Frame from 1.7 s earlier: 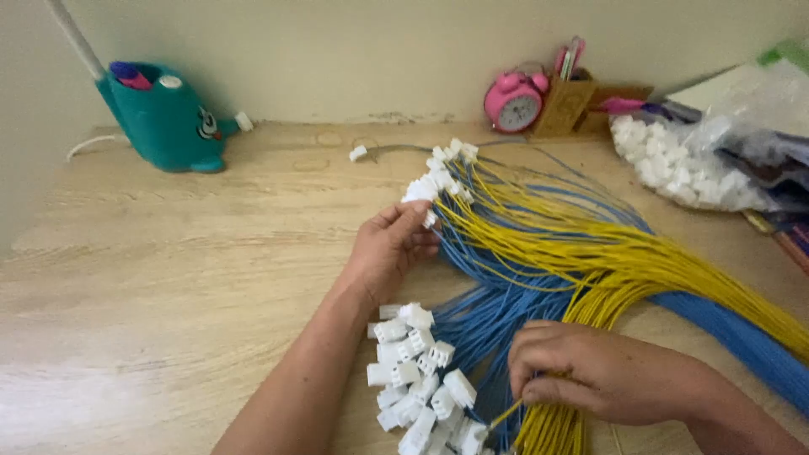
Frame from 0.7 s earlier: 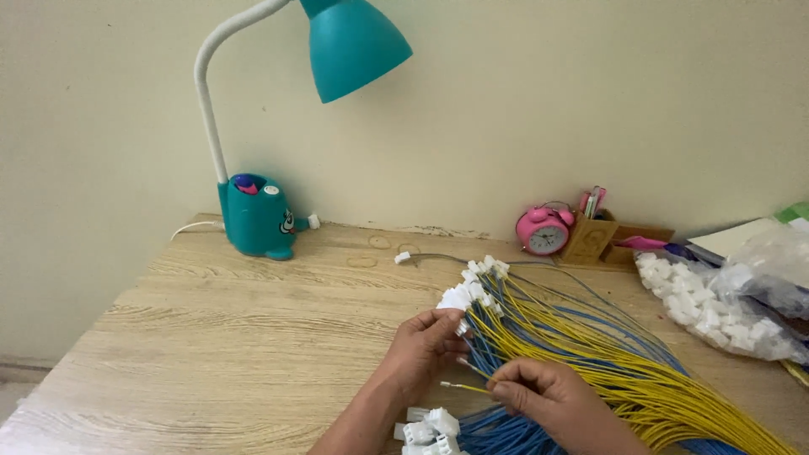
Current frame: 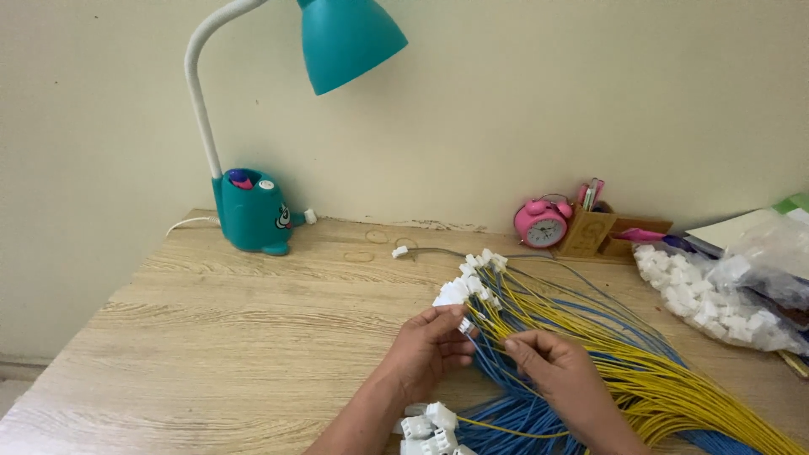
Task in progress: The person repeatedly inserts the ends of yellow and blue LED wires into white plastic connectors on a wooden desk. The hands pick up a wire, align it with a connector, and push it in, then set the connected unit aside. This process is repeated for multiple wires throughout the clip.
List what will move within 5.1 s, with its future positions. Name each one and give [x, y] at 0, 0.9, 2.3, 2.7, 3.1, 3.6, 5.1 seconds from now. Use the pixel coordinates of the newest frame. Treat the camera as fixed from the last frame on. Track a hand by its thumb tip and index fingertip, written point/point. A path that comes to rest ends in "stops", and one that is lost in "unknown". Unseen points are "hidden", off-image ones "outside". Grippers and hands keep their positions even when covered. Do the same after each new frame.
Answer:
white connector with blue wire: [465, 325] [467, 325] [470, 324] [474, 327] [478, 329] [481, 332] [464, 319]
right hand: [508, 344]/[500, 351] [503, 353]/[507, 366] [501, 356]/[508, 369] [499, 346]/[501, 346] [500, 344]/[504, 356] [501, 345]/[511, 363] [493, 355]/[494, 346]

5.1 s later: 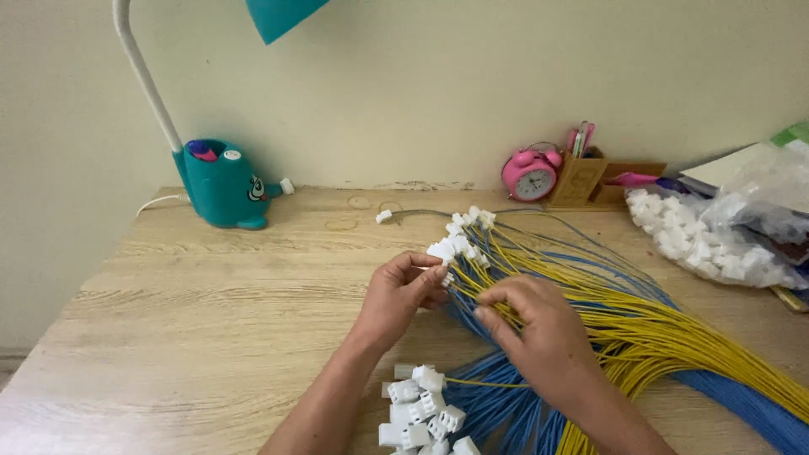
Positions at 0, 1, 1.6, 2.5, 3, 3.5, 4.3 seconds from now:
yellow wire: [478, 383] [449, 355] [473, 310] [472, 308] [471, 304] [475, 304] hidden
left hand: [443, 270]/[441, 269] [447, 277]/[444, 275] [455, 318]/[446, 329] [453, 288]/[456, 290] [457, 290]/[463, 285] [457, 283]/[462, 284] [407, 261]/[408, 253]
right hand: [479, 312]/[480, 303] [464, 366]/[463, 370] [479, 312]/[475, 319] [482, 309]/[479, 319] [478, 317]/[483, 335] [483, 315]/[484, 322] [471, 383]/[460, 381]

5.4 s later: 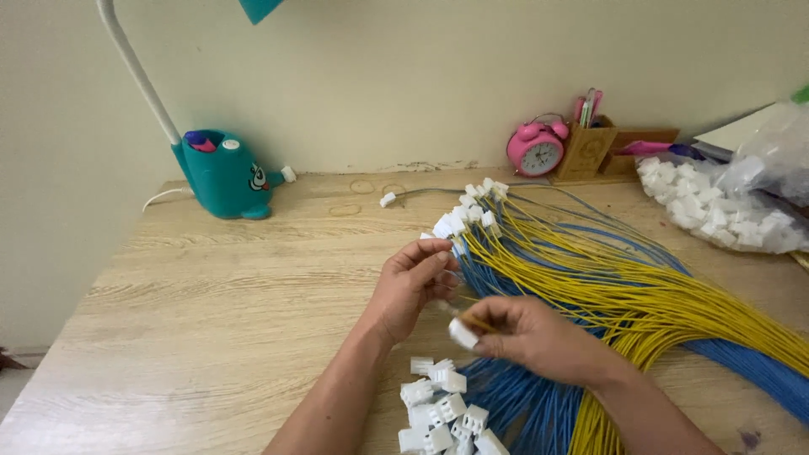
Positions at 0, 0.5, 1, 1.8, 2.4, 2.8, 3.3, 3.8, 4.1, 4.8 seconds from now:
yellow wire: [478, 324] [513, 278] [510, 279] [490, 274] [488, 278] [490, 274] [487, 281] stops
white connector with blue wire: [463, 334] [484, 278] [483, 277] [460, 261] [461, 264] [459, 263] [462, 265] [464, 266] stops
left hand: [446, 259]/[450, 249] [474, 279]/[481, 262] [475, 279]/[488, 262] [452, 253]/[456, 248] [454, 255]/[457, 254] [452, 253]/[456, 253] [455, 257]/[461, 255] stops
right hand: [470, 351]/[458, 331] [488, 295]/[499, 282] [489, 290]/[494, 287] [498, 282]/[501, 302] [498, 283]/[499, 302] [502, 281]/[498, 284] [498, 283]/[510, 302] stops

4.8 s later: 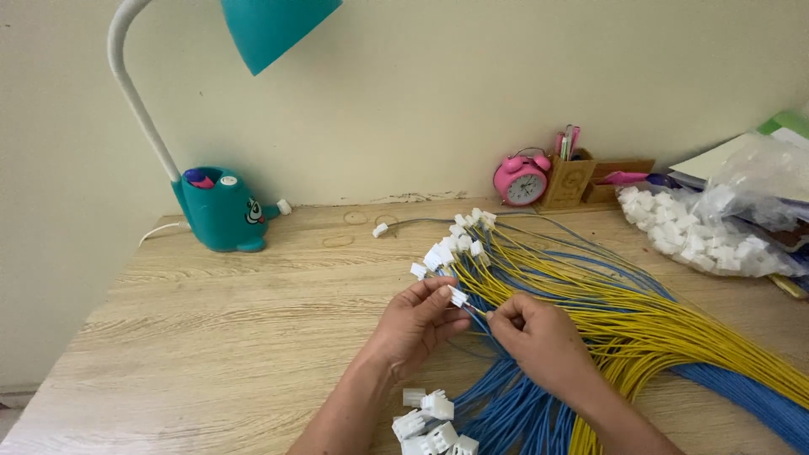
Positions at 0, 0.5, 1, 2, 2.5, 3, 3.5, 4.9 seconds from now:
yellow wire: [480, 311] [480, 312] [481, 310] [483, 310] [474, 303] [463, 302] hidden hidden
white connector with blue wire: [458, 297] [463, 299] [465, 300] [469, 300] [452, 286] [431, 287] [431, 281] hidden
left hand: [449, 291]/[454, 283] [455, 294]/[458, 288] [457, 294]/[458, 287] [461, 294]/[461, 288] [443, 282]/[445, 279] [423, 282]/[426, 278] [428, 277]/[431, 279] [429, 274]/[433, 266]
right hand: [491, 315]/[503, 335] [487, 314]/[498, 333] [485, 312]/[491, 330] [488, 313]/[492, 328] [479, 316]/[478, 310] [464, 391]/[459, 385] [477, 333]/[470, 333] [487, 313]/[479, 313]

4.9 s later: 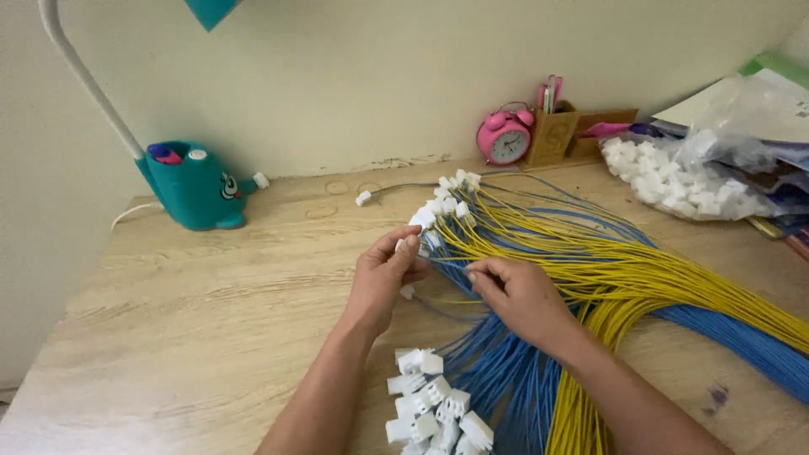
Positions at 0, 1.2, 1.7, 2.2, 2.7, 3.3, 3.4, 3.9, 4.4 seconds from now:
yellow wire: hidden hidden [555, 407] [524, 309] [452, 251] [449, 268] stops
left hand: [415, 238]/[419, 230] [405, 249]/[404, 241] [406, 252]/[407, 243] [408, 250]/[409, 243] [404, 247]/[404, 240] [408, 248]/[408, 242] stops
right hand: [474, 273]/[467, 273] [558, 409]/[550, 408] [555, 408]/[562, 401] [544, 307]/[535, 302] [467, 256]/[469, 258] [465, 271]/[474, 286] stops

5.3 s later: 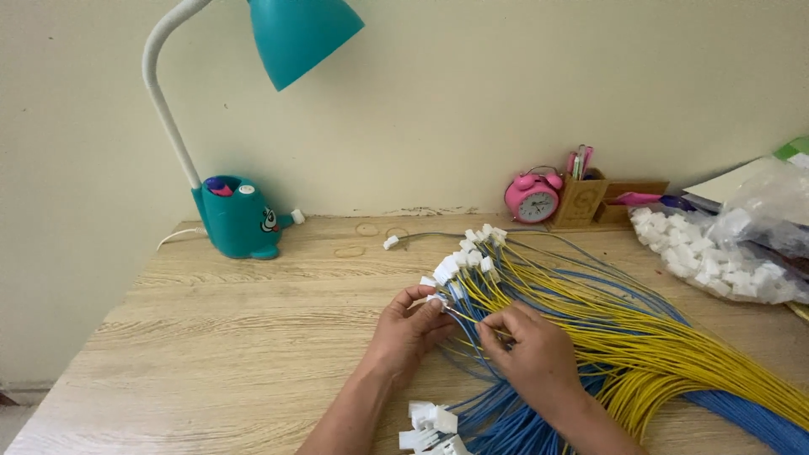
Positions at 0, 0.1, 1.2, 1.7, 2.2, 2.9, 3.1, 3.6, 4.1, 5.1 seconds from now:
white connector with blue wire: [437, 300] [438, 301] [448, 307] [455, 312] [451, 309] [454, 312] [454, 312] [456, 311] [439, 304] [438, 301]
white connector with blue wire: hidden hidden hidden hidden hidden hidden hidden hidden [430, 348] [405, 380]
left hand: [440, 303]/[434, 295] [440, 303]/[436, 295] [448, 310]/[447, 298] [455, 315]/[456, 303] [451, 312]/[452, 299] [454, 315]/[453, 302] [455, 316]/[454, 303] [457, 315]/[456, 301] [444, 307]/[444, 295] [431, 303]/[437, 303]
right hand: [481, 328]/[487, 331] [479, 328]/[479, 330] [482, 325]/[489, 333] [478, 327]/[484, 336] [477, 327]/[477, 334] [479, 326]/[478, 332] [479, 327]/[479, 333] [477, 323]/[477, 327] [456, 382]/[449, 383] [452, 372]/[466, 378]

